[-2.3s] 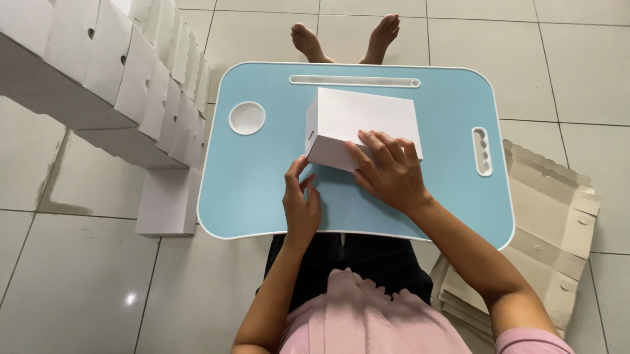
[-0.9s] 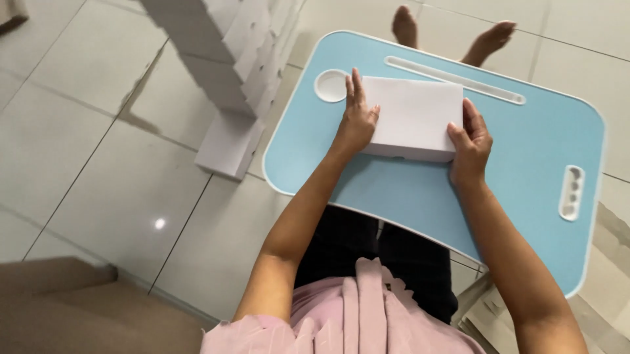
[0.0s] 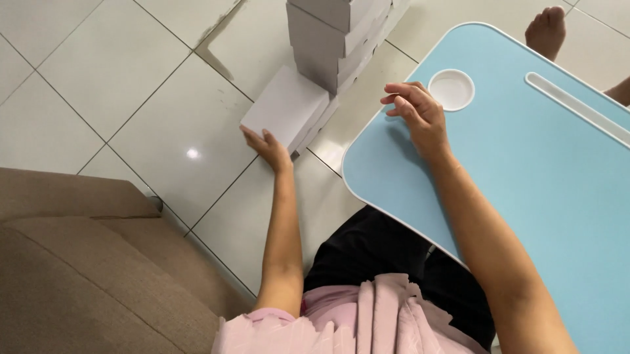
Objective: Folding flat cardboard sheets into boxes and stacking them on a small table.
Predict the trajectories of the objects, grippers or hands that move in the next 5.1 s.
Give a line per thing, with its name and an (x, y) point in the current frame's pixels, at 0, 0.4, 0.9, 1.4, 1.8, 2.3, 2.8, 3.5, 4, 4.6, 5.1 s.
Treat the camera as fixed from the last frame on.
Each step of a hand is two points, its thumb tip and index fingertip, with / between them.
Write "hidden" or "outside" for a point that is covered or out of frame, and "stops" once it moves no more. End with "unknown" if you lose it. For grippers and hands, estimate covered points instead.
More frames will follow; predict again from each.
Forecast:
white folded cardboard box: (286, 110) (297, 105) (300, 101) (301, 92) stops
left hand: (265, 130)/(241, 128) (274, 126)/(253, 120) (277, 115)/(249, 108) (419, 153)/(423, 119) (493, 174)/(500, 138) outside outside outside (613, 145)/(600, 145) (557, 206)/(598, 180) (462, 275)/(525, 234)
right hand: (397, 98)/(387, 88) (390, 103)/(384, 94) (376, 117)/(376, 106) (461, 121)/(475, 97) outside (586, 253)/outside (605, 297)/(614, 299) outside (581, 215)/(604, 185) (550, 213)/(579, 188) (524, 261)/(545, 223)

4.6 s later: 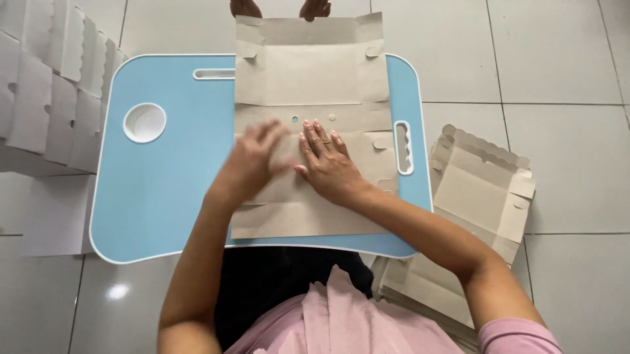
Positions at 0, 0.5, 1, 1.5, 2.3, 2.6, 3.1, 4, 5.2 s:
die-cut cardboard box sheet: (313, 120) (310, 125) (301, 141) (296, 141) (296, 142) (289, 158) (280, 171) (291, 136) (299, 130)
left hand: (289, 163)/(289, 130) (284, 257)/(291, 196) (226, 245)/(247, 219) (277, 252)/(278, 209) (274, 247)/(274, 203) (209, 250)/(227, 226) (197, 220)/(201, 209) (302, 161)/(303, 130) (286, 112)/(268, 86)
right hand: (295, 168)/(300, 137) (293, 220)/(290, 181) (353, 247)/(333, 228) (337, 210)/(329, 194) (290, 257)/(297, 205) (348, 253)/(343, 225) (373, 196)/(369, 193) (320, 102)/(317, 80) (312, 97)/(314, 92)

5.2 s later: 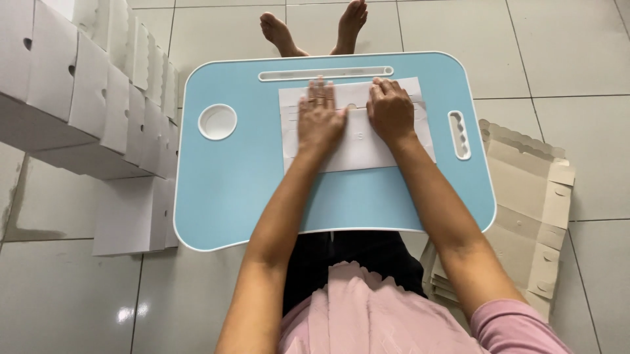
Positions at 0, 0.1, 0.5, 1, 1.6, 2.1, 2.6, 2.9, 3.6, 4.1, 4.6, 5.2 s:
left hand: (348, 108)/(331, 85) (327, 106)/(309, 84) (320, 107)/(304, 84) (374, 123)/(366, 94) (313, 110)/(292, 86) (376, 143)/(369, 111) (313, 122)/(298, 97) (307, 123)/(293, 97) (322, 123)/(305, 96) (320, 123)/(304, 98) (319, 119)/(304, 95) (326, 116)/(315, 91)
right hand: (372, 94)/(372, 89) (381, 95)/(386, 84) (351, 107)/(370, 87) (383, 101)/(404, 79) (324, 106)/(336, 79) (383, 97)/(398, 75) (328, 119)/(341, 93) (359, 117)/(369, 93) (373, 109)/(379, 87) (355, 113)/(358, 89) (379, 108)/(383, 92) (374, 108)/(384, 104)

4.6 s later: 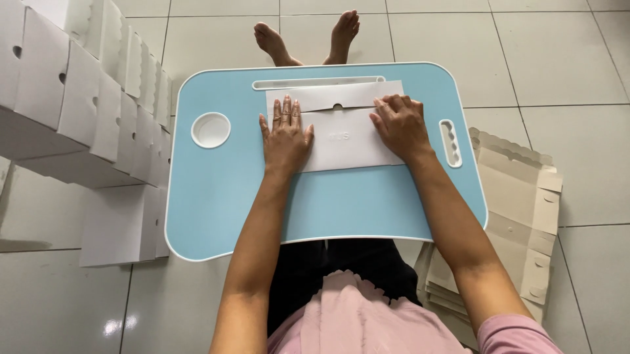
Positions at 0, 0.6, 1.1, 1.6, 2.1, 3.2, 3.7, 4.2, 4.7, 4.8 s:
die-cut cardboard box sheet: (340, 127) (342, 132) (337, 145) (339, 154) (337, 155) (337, 147) (337, 143) (342, 139) (333, 144) (333, 144)
left hand: (312, 127)/(297, 103) (318, 123)/(307, 99) (308, 182)/(313, 185) (346, 223)/(333, 211) (285, 237)/(268, 201) (349, 269)/(352, 226) (340, 235)/(371, 217) (350, 237)/(378, 218) (309, 228)/(316, 193) (261, 207)/(261, 175)
right hand: (370, 116)/(374, 101) (365, 116)/(375, 112) (394, 177)/(398, 179) (343, 233)/(337, 209) (410, 230)/(410, 201) (378, 238)/(372, 234) (441, 193)/(438, 175) (419, 123)/(419, 103) (339, 157)/(351, 123) (338, 158)/(350, 126)

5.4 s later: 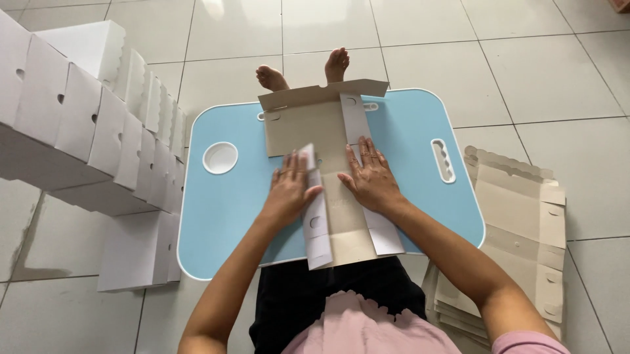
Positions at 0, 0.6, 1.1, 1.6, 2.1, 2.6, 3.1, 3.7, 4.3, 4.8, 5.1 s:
left hand: (322, 187)/(304, 156) (356, 164)/(361, 143) (293, 123)/(302, 110) (268, 116)/(270, 104) (304, 130)/(299, 124) (315, 125)/(304, 107) (286, 188)/(277, 156) (348, 267)/(336, 225) (317, 267)/(316, 264) (299, 250)/(300, 238) (292, 241)/(290, 236)
right hand: (339, 175)/(348, 149) (377, 127)/(372, 128) (342, 123)/(346, 107) (343, 120)/(346, 109) (348, 118)/(378, 85) (331, 122)/(343, 103) (424, 176)/(409, 149) (353, 275)/(368, 220) (382, 265)/(375, 250) (378, 252)/(377, 244) (385, 235)/(382, 221)

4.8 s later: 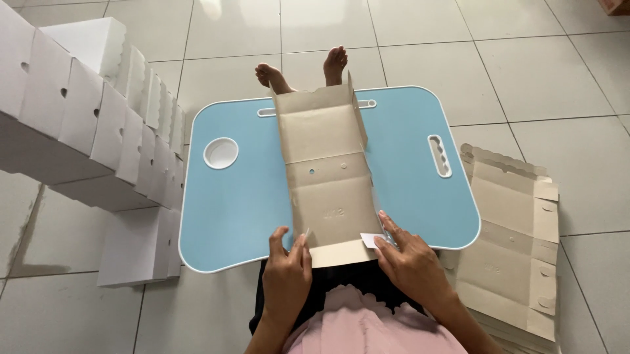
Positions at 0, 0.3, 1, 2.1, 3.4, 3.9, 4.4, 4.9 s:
die-cut cardboard box sheet: (328, 169) (326, 171) (322, 166) (315, 161) (350, 159) (350, 158) (351, 158) (346, 158)
left hand: (302, 248)/(303, 235) (294, 239)/(293, 234) (369, 245)/(358, 227) (354, 231)/(355, 218) (333, 226)/(328, 203) (340, 230)/(330, 205) (334, 231)/(324, 215) (322, 233)/(314, 220)
right hand: (381, 249)/(379, 241) (387, 232)/(384, 218) (362, 224)/(368, 234) (363, 224)/(361, 217) (342, 241)/(343, 232) (347, 241)/(342, 236) (346, 239)/(341, 234) (340, 239)/(338, 232)

